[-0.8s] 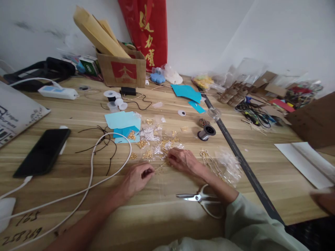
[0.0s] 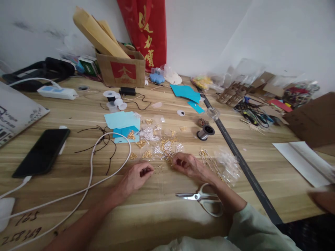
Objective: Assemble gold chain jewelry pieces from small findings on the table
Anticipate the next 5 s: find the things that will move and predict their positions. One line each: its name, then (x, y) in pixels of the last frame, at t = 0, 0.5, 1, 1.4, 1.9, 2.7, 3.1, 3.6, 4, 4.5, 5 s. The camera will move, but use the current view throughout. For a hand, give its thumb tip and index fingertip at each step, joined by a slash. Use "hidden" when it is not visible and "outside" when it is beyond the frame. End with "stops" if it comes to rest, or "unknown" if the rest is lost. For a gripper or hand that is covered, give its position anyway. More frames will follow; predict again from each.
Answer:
thin gold chain pieces: (165, 165) (170, 168) (170, 168) (170, 168) (170, 168) (168, 177) (167, 188) (168, 182) (161, 173) (160, 172) (162, 170)
left hand: (152, 171)/(152, 174) (151, 172)/(152, 174) (151, 172)/(152, 174) (152, 172)/(153, 174) (151, 171)/(152, 173) (148, 178)/(150, 179) (147, 179)/(149, 179) (147, 180)/(151, 179) (147, 180)/(150, 180) (152, 177)/(152, 177) (157, 171)/(156, 172)
right hand: (175, 166)/(174, 166) (179, 180)/(178, 180) (175, 165)/(172, 166) (177, 161)/(175, 163) (184, 170)/(185, 173) (164, 213)/(165, 213) (170, 182)/(171, 183) (170, 168)/(171, 170) (168, 179)/(167, 174) (152, 211)/(154, 181) (153, 214)/(156, 181)

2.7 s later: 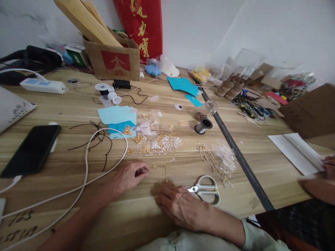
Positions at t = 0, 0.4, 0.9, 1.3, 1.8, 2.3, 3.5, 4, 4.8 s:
thin gold chain pieces: (165, 172) (165, 182) (166, 176) (159, 168) (157, 167) (159, 165) (162, 169) (157, 175) (147, 165)
left hand: (145, 173)/(148, 174) (144, 174)/(147, 174) (145, 175)/(148, 174) (145, 175)/(148, 174) (150, 172)/(150, 172) (155, 166)/(154, 167) (158, 177)/(161, 178) (159, 175)/(158, 178) (145, 164)/(142, 165)
right hand: (163, 206)/(163, 206) (168, 176)/(169, 177) (168, 163)/(169, 164) (166, 174)/(165, 168) (151, 204)/(152, 176) (151, 208)/(154, 176) (165, 175)/(164, 176) (160, 176)/(160, 176) (153, 227)/(141, 192)

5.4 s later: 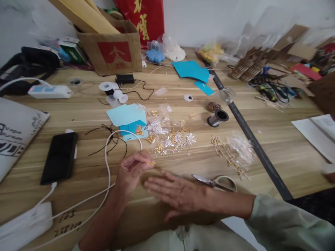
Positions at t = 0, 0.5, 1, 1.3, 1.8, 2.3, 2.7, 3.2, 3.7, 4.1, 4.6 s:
thin gold chain pieces: (152, 164) (146, 161) (155, 163) (159, 164) (162, 163) (160, 161) (160, 161) (164, 164) (166, 167) (167, 167) (174, 164)
white-handled scissors: (216, 184) (214, 181) (221, 189) (223, 187) stops
clear bag of gold and silver findings: (178, 140) (178, 140) (178, 140) (180, 136) (180, 136) (177, 129) stops
left hand: (149, 165)/(148, 164) (142, 163)/(140, 160) (151, 163)/(149, 163) (157, 163)/(154, 163) (160, 162)/(157, 164) (159, 160)/(155, 163) (158, 161)/(155, 162) (166, 165)/(162, 166) (167, 167)/(163, 168) (166, 166)/(164, 168) (175, 162)/(172, 161)
right hand: (162, 217)/(148, 188) (151, 208)/(137, 191) (169, 174)/(156, 157) (177, 160)/(166, 146) (183, 171)/(170, 157) (181, 149)/(169, 138) (186, 147)/(175, 132) (190, 164)/(178, 147) (197, 167)/(190, 145) (190, 157)/(191, 137) (176, 171)/(171, 157)

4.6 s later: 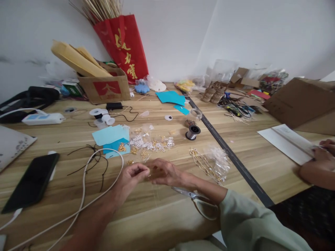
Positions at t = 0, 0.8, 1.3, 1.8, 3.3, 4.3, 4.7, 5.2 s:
thin gold chain pieces: (149, 174) (155, 171) (155, 173) (156, 170) stops
left hand: (150, 171)/(148, 172) (153, 180)/(152, 186) (154, 185)/(153, 190) (153, 191)/(157, 192) (149, 181)/(151, 185) (149, 180)/(152, 184) (152, 184)/(154, 185) (153, 184)/(155, 188)
right hand: (153, 183)/(148, 169) (158, 169)/(152, 168) (162, 169)/(155, 168) (173, 175)/(172, 177) (158, 184)/(156, 184) (160, 180)/(160, 183) (160, 181)/(161, 184) (162, 185)/(162, 186)

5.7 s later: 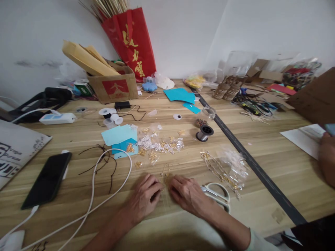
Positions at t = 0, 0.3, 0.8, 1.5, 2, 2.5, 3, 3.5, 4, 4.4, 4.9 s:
left hand: (158, 189)/(164, 191) (161, 191)/(163, 195) (159, 189)/(162, 192) (159, 189)/(160, 193) (158, 188)/(159, 191) (159, 189)/(160, 190) (158, 188)/(158, 192) (151, 179)/(148, 192) (139, 167)/(142, 171) (151, 164)/(157, 166) (162, 147)/(164, 149)
right hand: (173, 190)/(173, 192) (171, 192)/(171, 193) (171, 192)/(171, 195) (171, 194)/(170, 197) (174, 191)/(173, 195) (173, 193)/(172, 197) (172, 191)/(171, 195) (164, 204)/(167, 205) (162, 196)/(155, 195) (163, 194)/(162, 195) (163, 191)/(162, 193)

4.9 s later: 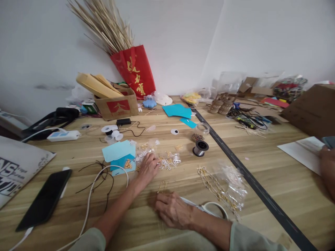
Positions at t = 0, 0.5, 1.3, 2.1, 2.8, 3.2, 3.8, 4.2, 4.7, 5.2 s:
left hand: (159, 163)/(161, 165) (158, 164)/(160, 165) (159, 163)/(160, 167) (159, 161)/(161, 164) (158, 160)/(159, 158) (157, 158)/(157, 155) (155, 163)/(160, 166) stops
right hand: (159, 211)/(158, 213) (157, 215)/(157, 218) (157, 219)/(157, 220) outside outside stops

